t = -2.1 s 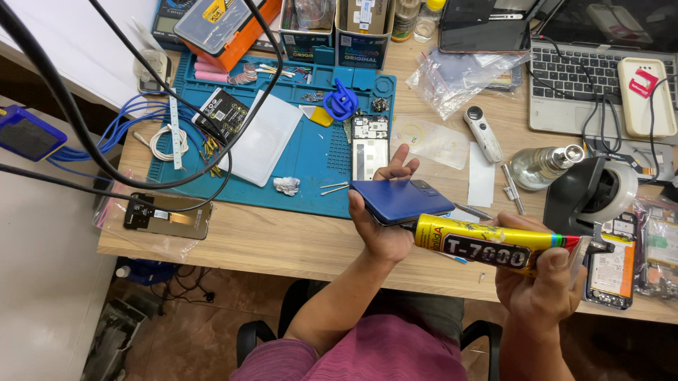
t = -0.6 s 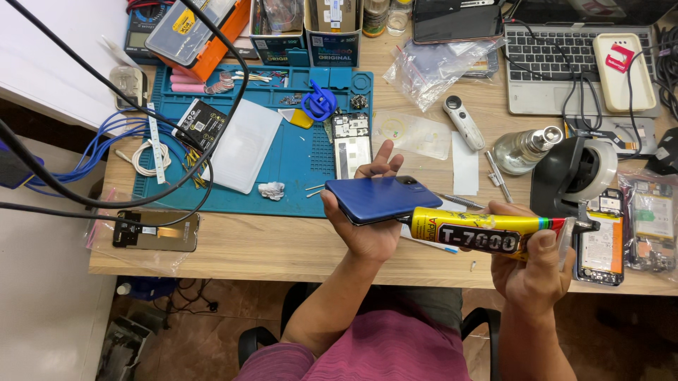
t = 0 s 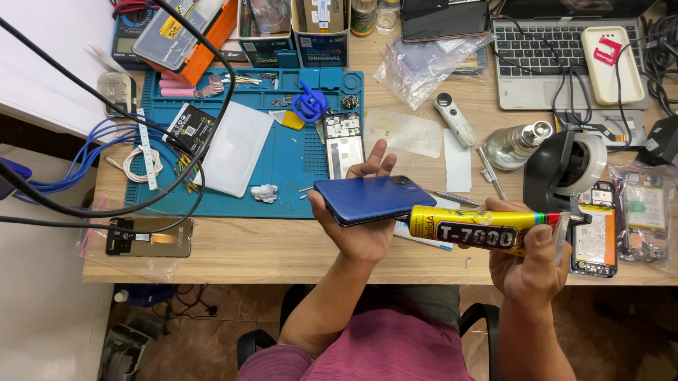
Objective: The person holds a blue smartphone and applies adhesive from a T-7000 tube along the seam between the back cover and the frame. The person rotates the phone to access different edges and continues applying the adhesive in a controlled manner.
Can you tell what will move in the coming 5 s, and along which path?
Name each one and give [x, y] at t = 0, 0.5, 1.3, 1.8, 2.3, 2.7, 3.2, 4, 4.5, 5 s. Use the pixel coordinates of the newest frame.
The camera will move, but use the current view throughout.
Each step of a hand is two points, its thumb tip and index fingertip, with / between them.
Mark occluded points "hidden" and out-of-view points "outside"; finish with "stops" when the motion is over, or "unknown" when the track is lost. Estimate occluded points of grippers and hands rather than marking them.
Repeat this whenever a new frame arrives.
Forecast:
blue smartphone: [375, 198] [376, 199] [380, 202] [380, 202] [381, 203] [380, 204] [379, 207] [340, 208] [349, 211] [374, 214]
yellow T-7000 adhesive tube: [482, 231] [486, 231] [497, 227] [503, 227] [508, 228] [514, 229] [515, 230] [438, 197] [423, 203] [423, 203]
left hand: [312, 201]/[375, 174] [309, 200]/[375, 175] [312, 200]/[381, 176] [310, 199]/[381, 176] [309, 197]/[382, 176] [307, 198]/[382, 177] [306, 199]/[380, 179] [262, 203]/[337, 185] [279, 190]/[354, 184] [318, 186]/[389, 179]
right hand: [544, 232]/[500, 211] [548, 230]/[505, 210] [559, 228]/[515, 215] [564, 228]/[521, 217] [572, 226]/[524, 215] [578, 228]/[528, 215] [579, 228]/[534, 222] [433, 161]/[447, 182] [421, 182]/[417, 156] [396, 266]/[381, 169]

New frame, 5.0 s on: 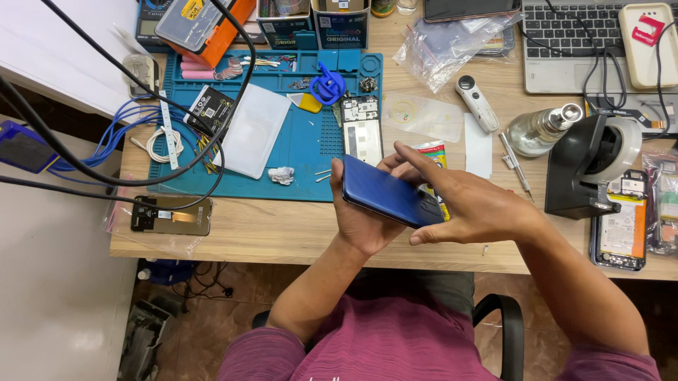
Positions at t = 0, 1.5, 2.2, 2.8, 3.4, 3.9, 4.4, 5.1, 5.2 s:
blue smartphone: [392, 196] [406, 185] [407, 188] [379, 181] [356, 164] [362, 160] [366, 161] [375, 166] [375, 167]
yellow T-7000 adhesive tube: [438, 178] [438, 178] [438, 178] [438, 178] [439, 186] [556, 191] [536, 220] [528, 224] [525, 221]
left hand: [336, 166]/[408, 160] [419, 215]/[399, 158] [415, 215]/[397, 163] [380, 202]/[374, 155] [329, 167]/[361, 136] [334, 168]/[370, 128] [339, 174]/[371, 123] [344, 181]/[381, 128] [346, 181]/[383, 128]
right hand: [413, 248]/[400, 150] [423, 237]/[413, 135] [424, 237]/[417, 134] [570, 224]/[482, 127] [427, 192]/[439, 146] [591, 208]/[577, 149] [610, 230]/[560, 196] [600, 233]/[552, 197] [596, 230]/[551, 196]

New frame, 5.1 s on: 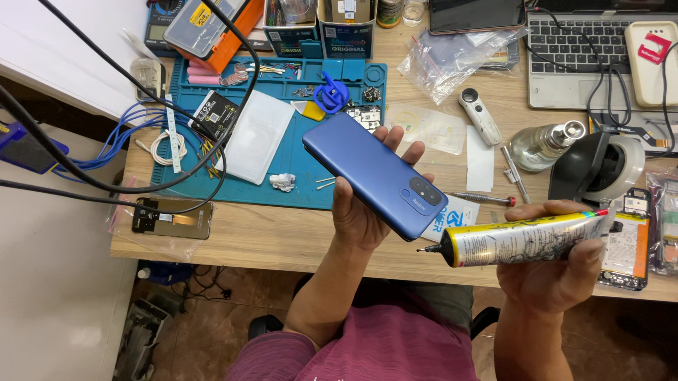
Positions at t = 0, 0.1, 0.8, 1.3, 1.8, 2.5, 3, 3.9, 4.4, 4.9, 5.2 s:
blue smartphone: [375, 176] [376, 176] [374, 175] [372, 177] [370, 178] [370, 183] [374, 186] [374, 153] [383, 163] [387, 163] [388, 165]
yellow T-7000 adhesive tube: [527, 239] [524, 236] [516, 231] [513, 232] [512, 232] [515, 241] [518, 245] [566, 243] [562, 243] [548, 237] [540, 235]
left hand: [344, 189]/[383, 137] [346, 190]/[384, 138] [344, 188]/[380, 137] [342, 189]/[381, 138] [339, 191]/[378, 138] [334, 196]/[380, 141] [334, 202]/[388, 143] [335, 188]/[388, 99] [339, 190]/[396, 113] [345, 188]/[396, 116] [346, 190]/[400, 119]
right hand: [599, 252]/[552, 213] [595, 248]/[551, 212] [584, 243]/[543, 208] [579, 242]/[540, 206] [576, 241]/[538, 207] [584, 249]/[539, 215] [588, 255]/[542, 219] [647, 255]/[592, 214] [647, 256]/[589, 216] [629, 249]/[574, 209] [619, 247]/[568, 209]

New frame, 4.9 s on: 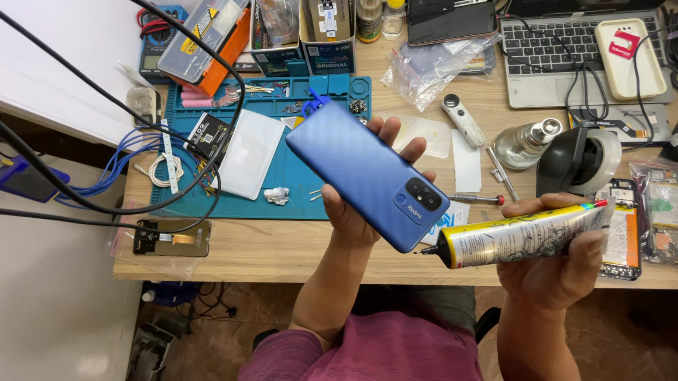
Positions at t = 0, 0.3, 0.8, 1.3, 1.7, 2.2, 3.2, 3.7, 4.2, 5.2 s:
yellow T-7000 adhesive tube: [524, 235] [515, 233] [514, 233] [521, 233] [522, 232] [533, 236] [547, 222] stops
left hand: [329, 201]/[374, 130] [330, 203]/[378, 132] [330, 202]/[378, 132] [330, 203]/[378, 133] [329, 205]/[377, 133] [329, 186]/[370, 130] [322, 193]/[380, 136] [322, 194]/[383, 138] [324, 194]/[386, 140] [321, 197]/[384, 144]
right hand: [599, 241]/[548, 206] [590, 240]/[543, 206] [585, 239]/[541, 206] [586, 237]/[546, 206] [588, 237]/[548, 206] [599, 239]/[550, 205] [615, 230]/[566, 197] [606, 231]/[561, 199] stops

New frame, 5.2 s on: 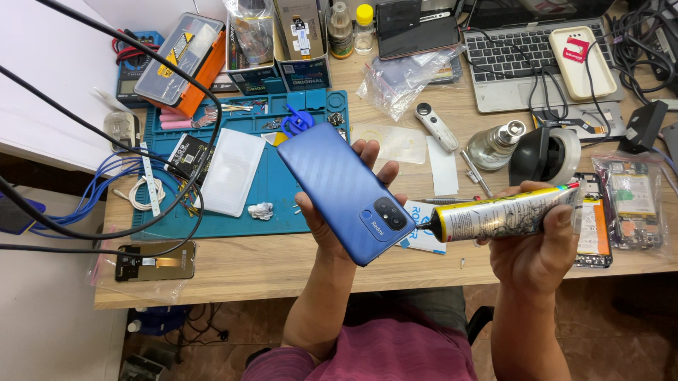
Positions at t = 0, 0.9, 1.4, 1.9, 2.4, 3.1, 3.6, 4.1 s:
blue smartphone: [346, 194] [329, 199] [381, 240] [380, 248] [376, 249] [382, 252] [390, 226] [410, 149]
yellow T-7000 adhesive tube: [505, 215] [397, 210] [404, 215] stops
left hand: [301, 206]/[360, 152] [294, 204]/[346, 165] [382, 237]/[408, 226] [379, 244]/[406, 236] [370, 245]/[400, 233] [392, 248]/[412, 244] [404, 216]/[425, 228] [336, 122]/[397, 113]
right hand: [567, 216]/[527, 192] [371, 187]/[391, 192] [411, 197]/[372, 214] [532, 167]/[512, 101] [445, 165]/[446, 149] [401, 233]/[371, 258] [416, 219]/[382, 248] [439, 192]/[414, 104]

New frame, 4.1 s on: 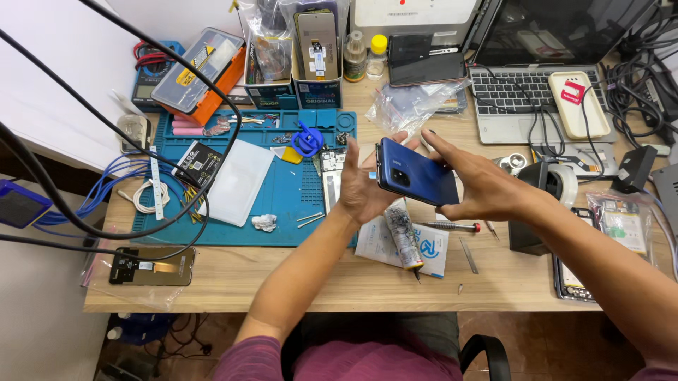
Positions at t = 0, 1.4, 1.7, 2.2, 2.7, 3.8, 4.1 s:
blue smartphone: [418, 175] [410, 175] [407, 174] [404, 177] stops
left hand: [350, 143]/[407, 139] [364, 161]/[421, 141] [357, 163]/[416, 145] [350, 162]/[409, 153] [346, 162]/[407, 148] [349, 157]/[409, 146] [344, 156]/[403, 147]
right hand: [444, 217]/[426, 133] [441, 218]/[411, 140] [438, 215]/[407, 137] [437, 219]/[404, 137] [436, 219]/[402, 139] [434, 217]/[403, 134] [432, 213]/[404, 129]

